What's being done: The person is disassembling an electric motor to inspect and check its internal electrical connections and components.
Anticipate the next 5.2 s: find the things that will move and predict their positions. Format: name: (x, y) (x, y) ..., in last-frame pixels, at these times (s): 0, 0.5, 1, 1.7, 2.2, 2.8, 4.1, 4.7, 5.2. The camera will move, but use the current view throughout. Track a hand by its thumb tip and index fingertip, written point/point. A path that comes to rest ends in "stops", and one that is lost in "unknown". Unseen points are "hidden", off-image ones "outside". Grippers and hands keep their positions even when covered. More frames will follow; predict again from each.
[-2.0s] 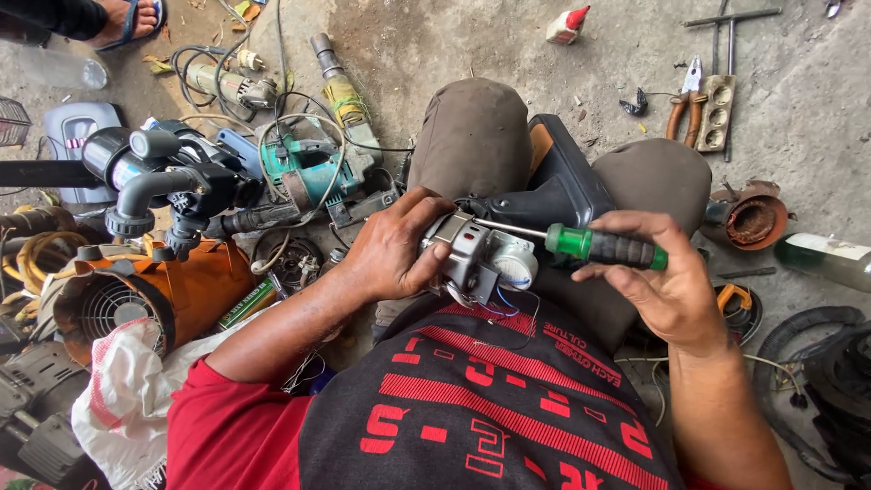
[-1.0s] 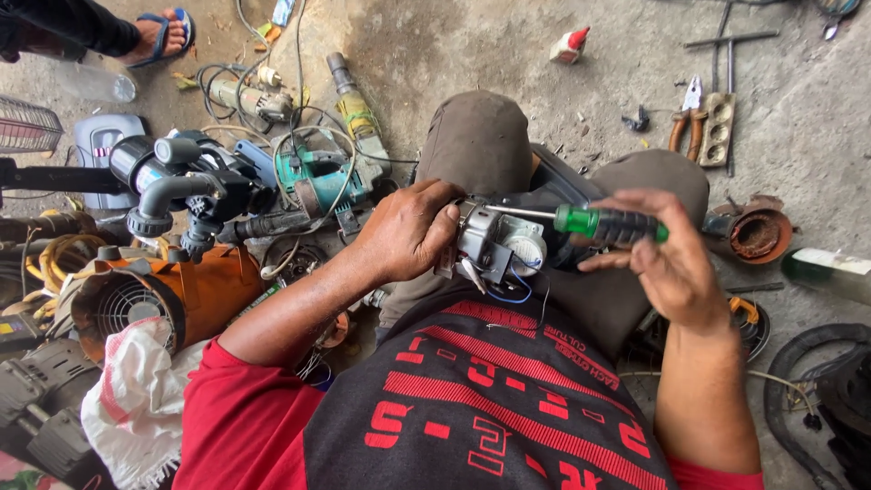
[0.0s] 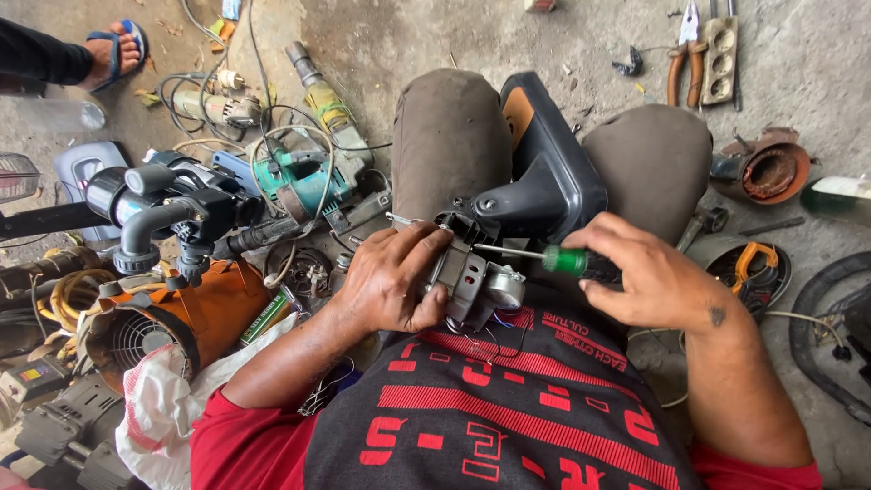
green and black screwdriver: (565, 260) (508, 246) (508, 232) (522, 213) (586, 197) hidden (587, 217) (555, 169) (610, 140)
electric motor with wound stator: (453, 279) (451, 281) (443, 278) (445, 281) (463, 278) (440, 255) (442, 231) (438, 223) (447, 216)
black plastic fan mount: (548, 166) (522, 162) (519, 159) (536, 153) (529, 159) (542, 220) (533, 245) stops
left hand: (445, 292)/(452, 235) (420, 284)/(455, 238) (426, 252)/(443, 226) (472, 220)/(460, 171) (495, 265)/(472, 166) (406, 206)/(403, 218) (443, 185)/(434, 165) (437, 168)/(427, 164) (441, 151)/(434, 146)
right hand: (582, 288)/(564, 246) (492, 252)/(463, 218) (488, 247)/(478, 228) (470, 236)/(471, 201) (538, 179)/(543, 159) (710, 26)/(709, 34) (609, 221)/(560, 199) (569, 203)/(538, 159) (655, 149)/(629, 119)

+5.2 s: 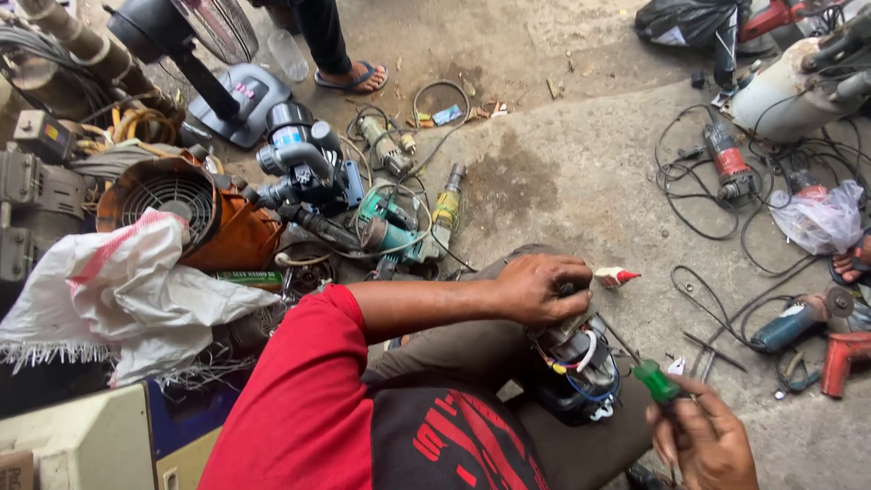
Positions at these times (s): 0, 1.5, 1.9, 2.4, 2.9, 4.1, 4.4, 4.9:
green and black screwdriver: (653, 380) (661, 358) (662, 356) (660, 363) (713, 377) (658, 319) (683, 345) (586, 379)
electric motor with wound stator: (565, 331) (560, 320) (559, 319) (556, 319) (560, 319) (546, 313) (546, 313) (513, 261)
black plastic fan mount: (578, 395) (581, 386) (578, 386) (575, 389) (582, 390) (576, 390) (576, 390) (552, 350)
left hand: (588, 297)/(578, 291) (574, 287)/(572, 292) (569, 288)/(566, 292) (566, 286)/(565, 291) (571, 291)/(568, 287) (621, 289)/(617, 290) (673, 320)/(666, 290) (502, 300)/(544, 232)
right hand: (680, 405)/(670, 377) (705, 410)/(715, 364) (698, 399)/(710, 371) (699, 401)/(704, 372) (675, 378)/(696, 342) (635, 304)/(651, 281) (686, 337)/(708, 323) (579, 382)/(579, 382)

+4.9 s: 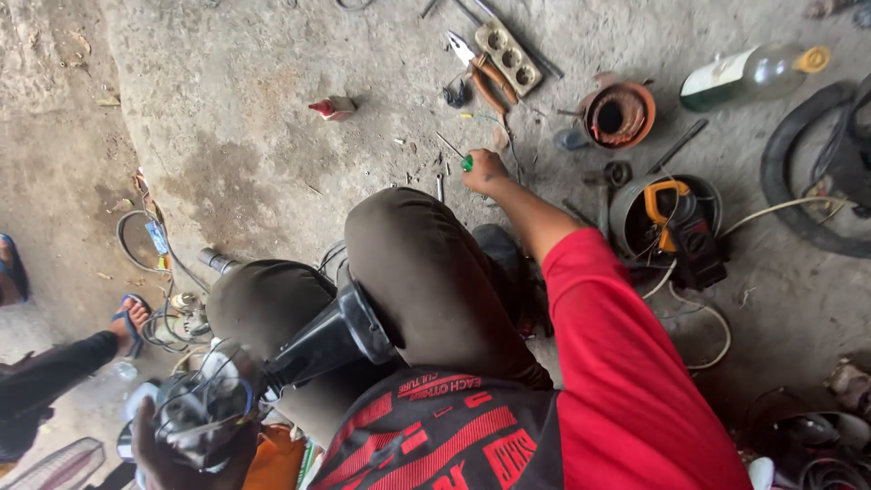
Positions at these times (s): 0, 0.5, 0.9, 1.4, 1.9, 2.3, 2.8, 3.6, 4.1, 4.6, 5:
green and black screwdriver: (465, 162) (459, 121) (324, 361) (266, 399) (268, 392) (266, 398) (274, 394) (285, 388) (280, 388) (281, 379) (285, 385)
electric motor with wound stator: (197, 415) (217, 389) (234, 376) (222, 388) (226, 385) (230, 383) (231, 380) (236, 383) (224, 389) (228, 383) (229, 381)
black plastic fan mount: (338, 336) (342, 329) (364, 339) (362, 355) (363, 351) (369, 350) (372, 348) (369, 348) (368, 357) stops
left hand: (250, 421)/(141, 407) (259, 415)/(157, 375) (269, 406)/(167, 387) (260, 416)/(162, 397) (263, 411)/(167, 386) (265, 407)/(172, 384) (268, 406)/(175, 381) (262, 423)/(173, 390) (248, 425)/(164, 393) (254, 415)/(172, 383) (257, 412)/(175, 382)
right hand: (465, 174)/(468, 169) (462, 134)/(449, 112) (346, 360)/(310, 360) (293, 395)/(263, 390) (294, 389)/(270, 380) (290, 393)/(268, 387) (294, 398)/(276, 387) (318, 392)/(275, 383) (313, 385)/(270, 379) (311, 375)/(271, 369) (323, 376)/(272, 379)

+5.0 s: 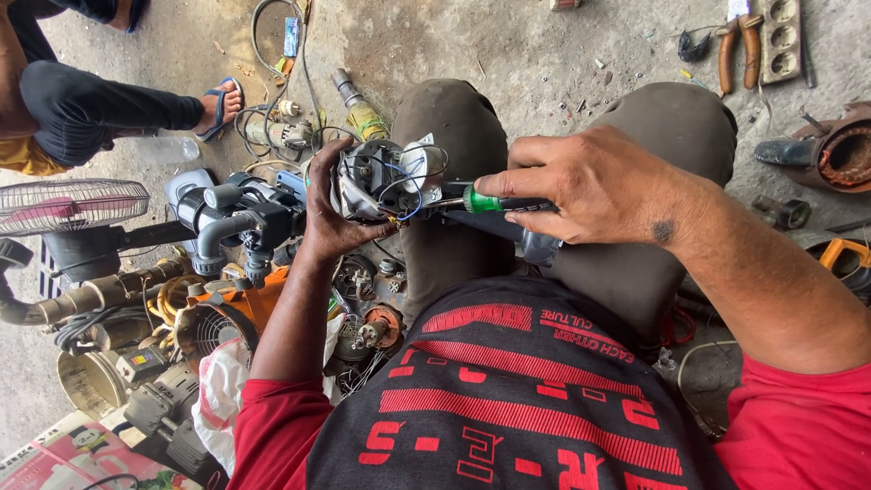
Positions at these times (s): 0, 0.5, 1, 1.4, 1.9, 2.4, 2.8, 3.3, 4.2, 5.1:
green and black screwdriver: (482, 200) (472, 226) (476, 222) (465, 208) (440, 190) (432, 211) (456, 198) (434, 210) (643, 127) hidden
electric motor with wound stator: (373, 181) (374, 191) (385, 190) (382, 179) (390, 186) (385, 185) (379, 188) (380, 193) (387, 182) (387, 181)
black plastic fan mount: (517, 235) (509, 238) (497, 246) (477, 238) (480, 228) (480, 235) (471, 238) (472, 242) (487, 226) (503, 244)
left hand: (395, 222)/(344, 144) (405, 238)/(352, 147) (409, 234)/(374, 144) (411, 232)/(369, 128) (408, 223)/(365, 135) (406, 219)/(362, 132) (403, 222)/(357, 133) (404, 227)/(354, 138) (410, 218)/(357, 135) (418, 215)/(340, 143)
right hand: (520, 214)/(479, 185) (512, 248)/(478, 210) (511, 218)/(500, 215) (524, 216)/(507, 171) (546, 136)/(560, 107) (557, 180)/(540, 109) (578, 153)/(559, 121) (564, 181)/(551, 129) (805, 90)/(820, 70) (438, 185)/(469, 167)

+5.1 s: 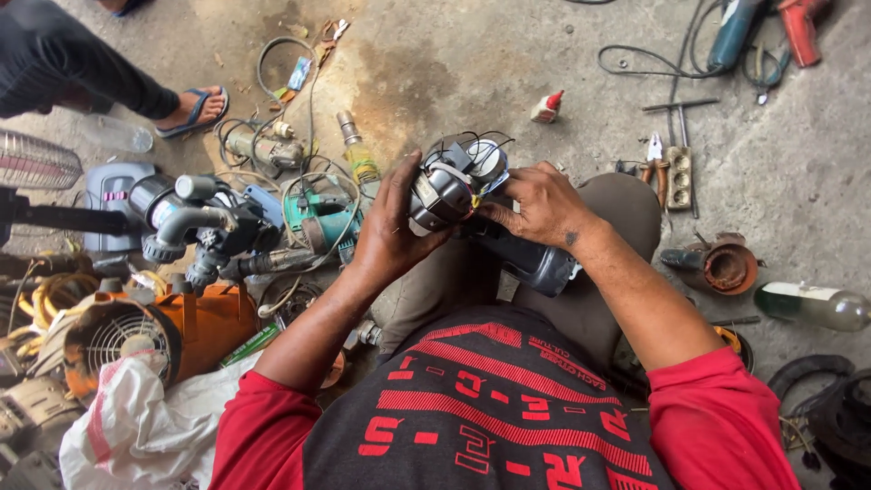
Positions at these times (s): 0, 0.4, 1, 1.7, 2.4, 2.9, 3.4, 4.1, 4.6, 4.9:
electric motor with wound stator: (444, 189) (443, 189) (446, 188) (447, 188) (456, 201) (442, 199) (415, 201) (440, 178) stops
black plastic fan mount: (533, 259) (532, 259) (533, 260) (530, 262) (550, 243) (553, 237) (523, 239) (551, 203) (516, 217) (504, 219)
long metal screw: hidden hidden hidden (504, 199) (508, 232) (510, 256) hidden hidden hidden hidden
left hand: (456, 227)/(420, 147) (456, 224)/(418, 149) (457, 224)/(417, 149) (459, 223)/(421, 145) (462, 236)/(442, 159) (459, 237)/(437, 160) (422, 237)/(399, 165) (459, 216)/(437, 140) (452, 213)/(434, 143) (451, 211)/(431, 144)
right hand: (477, 206)/(497, 201) (466, 207)/(488, 208) (472, 210)/(473, 205) (517, 210)/(512, 197) (489, 224)/(490, 229) (511, 264)/(506, 246) (612, 199)/(614, 190) (571, 175)/(556, 101) (476, 209)/(440, 144) (479, 196)/(456, 120)

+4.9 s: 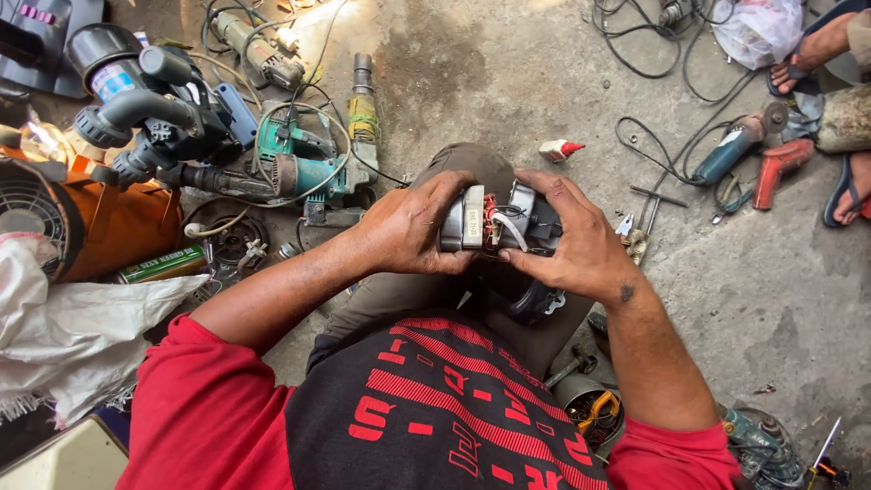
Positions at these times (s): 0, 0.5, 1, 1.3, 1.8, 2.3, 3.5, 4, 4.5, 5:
electric motor with wound stator: (475, 218) (473, 219) (450, 230) (440, 229) (431, 226) (407, 247) (422, 263) (439, 268) (476, 289) (533, 299)
black plastic fan mount: (524, 293) (548, 273) (565, 251) (554, 244) (559, 251) (518, 264) (518, 264) (518, 264) hidden hidden
silver motor end cover: (517, 220) (538, 255) (511, 284) (526, 280) (523, 286) (442, 309) (437, 326) (437, 326) (438, 325) (472, 315)
silver motor housing with rotor: (452, 220) (453, 223) (432, 231) (419, 232) (409, 235) (382, 253) (392, 262) (400, 259) (418, 248) (507, 225)
left hand: (470, 256)/(477, 180) (475, 257)/(476, 183) (460, 264)/(453, 194) (453, 265)/(434, 194) (445, 257)/(412, 194) (414, 286)/(390, 215) (423, 302)/(410, 219) (429, 300)/(417, 228) (438, 287)/(420, 215) (516, 269)/(521, 186)
right hand: (506, 256)/(517, 173) (515, 289)/(552, 218) (515, 318)/(507, 310) (529, 315)/(525, 315) (522, 319)/(518, 318) (437, 350)/(439, 340) (429, 295)/(417, 226) (442, 296)/(435, 232) (458, 313)/(491, 267) (491, 327)/(550, 275)

